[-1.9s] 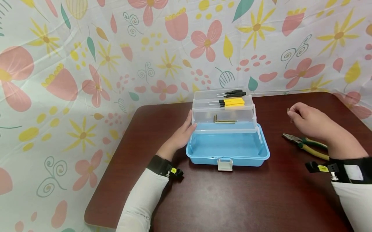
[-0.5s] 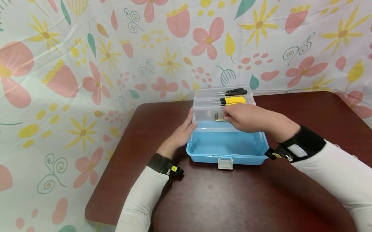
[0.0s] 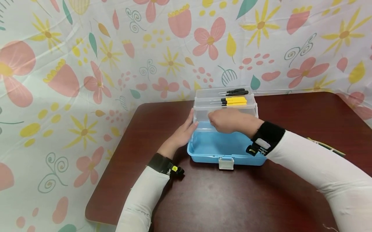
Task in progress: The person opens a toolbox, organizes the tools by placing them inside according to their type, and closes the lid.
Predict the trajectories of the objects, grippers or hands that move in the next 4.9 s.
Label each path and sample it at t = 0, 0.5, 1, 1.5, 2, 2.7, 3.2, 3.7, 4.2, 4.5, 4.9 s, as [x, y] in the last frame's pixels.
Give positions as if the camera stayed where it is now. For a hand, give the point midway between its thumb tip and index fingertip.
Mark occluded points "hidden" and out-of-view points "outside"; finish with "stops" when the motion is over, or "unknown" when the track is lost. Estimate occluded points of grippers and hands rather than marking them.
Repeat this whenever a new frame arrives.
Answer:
green and yellow pliers: [321, 146] [321, 146] [321, 146] [321, 146] [321, 146] [321, 146] [321, 146] [310, 145] stops
right hand: [218, 124] [219, 122] [219, 121] [224, 119] [227, 118] [263, 115] [308, 130] [316, 143] [318, 147] stops

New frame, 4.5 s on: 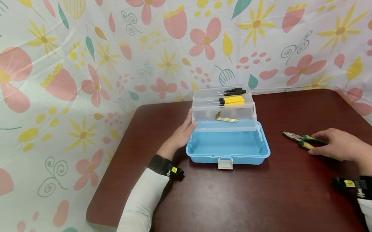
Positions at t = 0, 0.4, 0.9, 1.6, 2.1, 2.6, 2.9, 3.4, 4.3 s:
green and yellow pliers: [308, 142] [308, 142] [311, 142] [314, 142] [296, 134] [260, 126] [239, 130] [225, 143] [226, 148]

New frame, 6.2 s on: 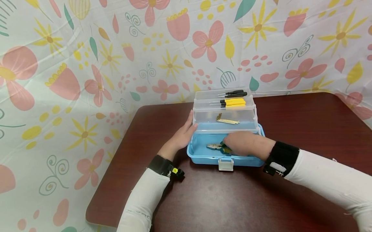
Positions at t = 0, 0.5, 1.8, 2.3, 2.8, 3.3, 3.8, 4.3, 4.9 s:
right hand: [234, 152] [233, 152] [268, 93] [261, 104] [259, 108] stops

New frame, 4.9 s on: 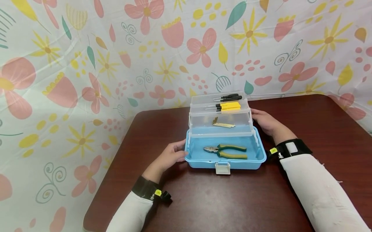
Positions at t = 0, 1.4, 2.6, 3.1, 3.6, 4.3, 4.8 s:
blue toolbox with clear lid: [223, 135] [222, 134] [221, 131] [220, 130] [220, 127] stops
right hand: [253, 111] [252, 107] [254, 100] [254, 98] [254, 93] stops

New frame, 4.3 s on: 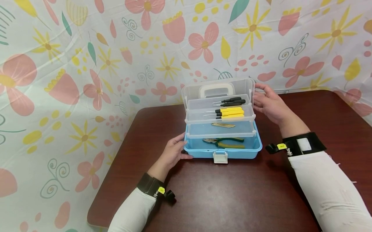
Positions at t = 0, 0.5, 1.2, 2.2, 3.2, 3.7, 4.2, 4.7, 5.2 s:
blue toolbox with clear lid: [221, 122] [221, 122] [221, 122] [220, 122] [219, 127] stops
left hand: [194, 137] [194, 137] [194, 138] [189, 131] [188, 130] [188, 130] [192, 133] stops
right hand: [258, 89] [260, 88] [261, 89] [259, 94] [258, 108] [258, 115] [258, 121] [258, 127] [256, 128]

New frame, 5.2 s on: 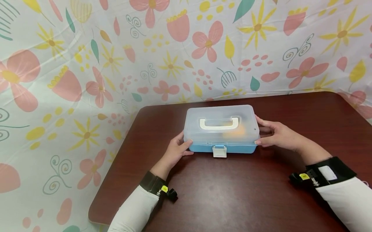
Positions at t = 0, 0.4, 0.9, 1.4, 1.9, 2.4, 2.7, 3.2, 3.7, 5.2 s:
blue toolbox with clear lid: [221, 130] [221, 130] [220, 128] [220, 126] [221, 123] [223, 121] stops
left hand: [196, 134] [198, 134] [198, 133] [198, 131] [200, 129] [202, 127] [203, 126] [199, 124] [202, 125] [202, 124]
right hand: [259, 128] [257, 128] [257, 127] [256, 126] [257, 125] [258, 124] [258, 124] [258, 124] [260, 123] [237, 141]

